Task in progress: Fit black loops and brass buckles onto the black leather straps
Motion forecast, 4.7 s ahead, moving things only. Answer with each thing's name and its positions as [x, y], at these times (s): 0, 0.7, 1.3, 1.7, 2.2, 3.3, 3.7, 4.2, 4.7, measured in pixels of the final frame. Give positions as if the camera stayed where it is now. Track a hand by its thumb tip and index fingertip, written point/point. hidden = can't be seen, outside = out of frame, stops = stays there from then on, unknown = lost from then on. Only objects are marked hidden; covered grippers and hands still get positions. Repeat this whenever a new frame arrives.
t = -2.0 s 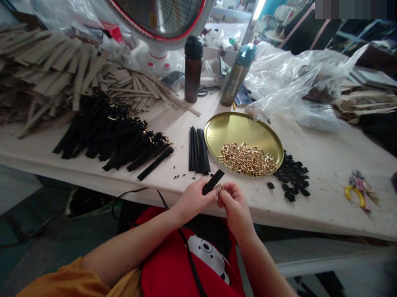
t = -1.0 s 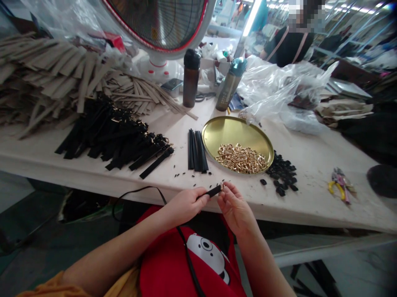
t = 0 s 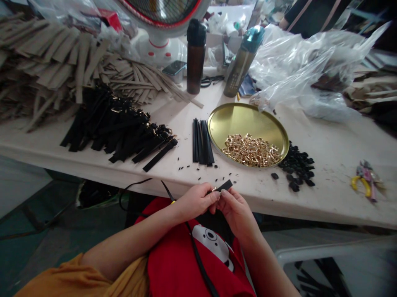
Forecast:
black leather strap: [222, 188] [222, 196] [229, 196] [231, 189] [240, 176] [218, 194] [221, 190] [216, 194] [212, 200]
brass buckle: [214, 190] [216, 201] [218, 196] [223, 188] hidden hidden [214, 189] [224, 195] [229, 195]
small black loop: [275, 176] [275, 176] [275, 176] [275, 176] [257, 176] [223, 193] [220, 191] [223, 199] [220, 197]
left hand: [220, 194]/[216, 202] [217, 207]/[215, 211] [227, 203]/[215, 208] [233, 194]/[230, 198] [242, 180]/[234, 189] [219, 196]/[222, 199] [216, 194]/[220, 187] [219, 195]/[214, 188] [215, 207]/[220, 198]
right hand: [222, 192]/[220, 196] [221, 200]/[219, 201] [224, 200]/[223, 200] [262, 187]/[259, 185] [261, 176]/[260, 179] [225, 194]/[220, 191] [222, 191]/[222, 191] [224, 195]/[218, 192] [222, 195]/[227, 195]

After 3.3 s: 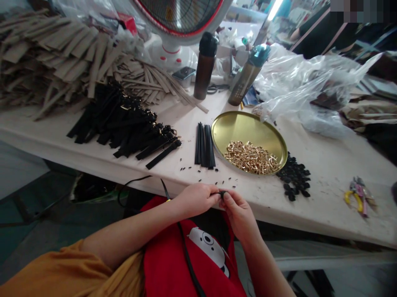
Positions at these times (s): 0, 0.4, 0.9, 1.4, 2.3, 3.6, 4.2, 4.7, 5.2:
black leather strap: [220, 195] [223, 191] [218, 194] [213, 199] [215, 200] [165, 147] [167, 145] stops
brass buckle: hidden [216, 189] [225, 196] [230, 196] [219, 203] hidden hidden hidden hidden
black leather strap: hidden hidden hidden hidden hidden hidden [204, 143] [232, 183] [236, 179]
left hand: [220, 197]/[223, 200] [217, 194]/[221, 189] [220, 195]/[216, 189] [217, 206]/[221, 198] [218, 202]/[220, 202] [186, 147]/[190, 144] [212, 149]/[213, 151] [231, 184]/[224, 189] [237, 183]/[230, 188]
right hand: [226, 195]/[221, 192] [224, 192]/[223, 192] [225, 196]/[219, 193] [224, 195]/[228, 196] [222, 199]/[220, 199] [230, 179]/[228, 174] [238, 181]/[236, 176] [302, 177]/[298, 172] [275, 175]/[278, 178]

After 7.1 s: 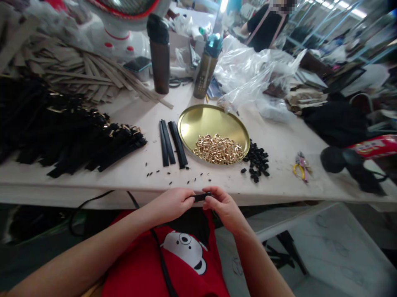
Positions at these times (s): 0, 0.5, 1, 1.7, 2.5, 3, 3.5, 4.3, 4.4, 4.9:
black leather strap: [200, 197] [202, 180] [201, 183] [197, 182] [193, 189] [204, 190] [228, 175] [221, 195] [219, 197] [219, 189]
left hand: [196, 200]/[194, 209] [202, 187]/[198, 194] [204, 190]/[200, 194] [200, 188]/[196, 191] [193, 198]/[193, 203] [204, 196]/[202, 200] [231, 179]/[225, 187] [225, 203]/[219, 207] [221, 204]/[216, 207] [221, 194]/[216, 200]
right hand: [208, 196]/[205, 191] [239, 172]/[241, 164] [270, 168]/[268, 165] [270, 159]/[271, 154] [263, 170]/[263, 170] [257, 148]/[256, 143] [268, 166]/[270, 157] [281, 167]/[281, 161] [278, 166]/[279, 162] [261, 152]/[259, 151]

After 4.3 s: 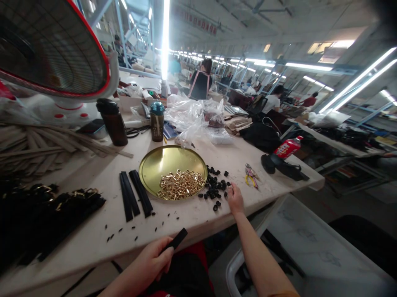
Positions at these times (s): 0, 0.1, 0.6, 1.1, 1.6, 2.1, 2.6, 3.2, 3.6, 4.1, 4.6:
black leather strap: [176, 241] [174, 243] [176, 234] [177, 222] [162, 219] [150, 224] [133, 248] [152, 237] [156, 218] [151, 215] [136, 216]
small black loop: hidden hidden hidden hidden [210, 175] [165, 215] [165, 218] [160, 230] [153, 220] hidden hidden
left hand: [177, 249]/[177, 254] [175, 251]/[175, 255] [176, 240]/[176, 246] [177, 227]/[177, 235] [160, 227]/[162, 233] [148, 231]/[154, 234] [144, 236]/[153, 234] [146, 242]/[152, 241] [147, 222]/[154, 224] [147, 219]/[147, 229] [131, 224]/[135, 231]
right hand: [230, 188]/[230, 183] [228, 188]/[229, 183] [213, 181]/[212, 180] [215, 178]/[215, 180] [207, 178]/[207, 175] [165, 212]/[169, 213] [166, 216]/[166, 219] [157, 232]/[160, 228] [160, 218]/[158, 219] [178, 186]/[178, 189] [162, 195]/[165, 198]

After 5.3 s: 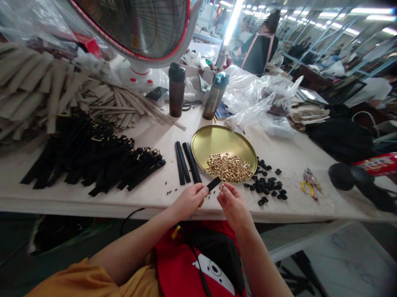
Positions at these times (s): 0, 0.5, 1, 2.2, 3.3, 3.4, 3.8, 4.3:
black leather strap: [212, 185] [221, 194] [220, 205] [220, 206] [231, 194] [227, 198] [221, 200] [219, 196]
brass buckle: [221, 188] [215, 196] [213, 204] [213, 209] hidden hidden hidden [217, 194]
small black loop: hidden hidden hidden hidden [239, 194] [234, 198] [227, 198] [222, 196]
left hand: [209, 190]/[208, 198] [216, 201]/[213, 206] [216, 209]/[211, 214] [221, 213]/[209, 217] [229, 195]/[226, 200] [226, 199]/[223, 205] [221, 200]/[219, 207] [217, 200]/[215, 204]
right hand: [222, 189]/[224, 185] [219, 197]/[217, 196] [218, 207]/[217, 207] [217, 209]/[213, 206] [243, 194]/[238, 194] [238, 200]/[235, 195] [232, 198]/[229, 193] [223, 199]/[222, 188]

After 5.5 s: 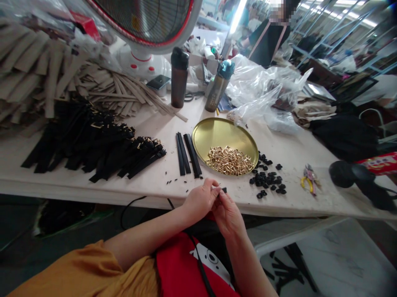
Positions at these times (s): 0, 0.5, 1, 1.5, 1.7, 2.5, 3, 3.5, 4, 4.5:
black leather strap: [222, 191] [220, 193] [213, 202] [206, 201] [205, 199] [210, 204] [185, 180] [134, 164] [144, 168] [144, 168]
brass buckle: hidden [213, 193] [221, 203] [222, 197] [223, 199] [211, 205] [191, 178] [155, 143] [156, 147] hidden
small black loop: hidden [217, 192] [218, 208] [212, 202] [211, 199] [196, 188] [186, 181] hidden hidden hidden
black leather strap: [180, 155] [180, 155] [180, 155] [180, 155] [180, 155] [180, 155] [180, 155] [180, 155] [180, 172] [171, 178]
left hand: [218, 189]/[216, 187] [212, 193]/[212, 189] [214, 204]/[209, 199] [210, 210]/[215, 203] [208, 205]/[214, 203] [208, 206]/[208, 207] [180, 185]/[181, 179] [160, 154]/[161, 149] [186, 163]/[184, 156] [185, 161]/[178, 165]
right hand: [220, 190]/[218, 189] [232, 191]/[220, 189] [221, 203]/[216, 203] [217, 197]/[216, 193] [216, 195]/[217, 193] [212, 204]/[210, 198] [205, 196]/[205, 182] [213, 189]/[212, 184] [213, 189]/[213, 184] [215, 191]/[214, 185]

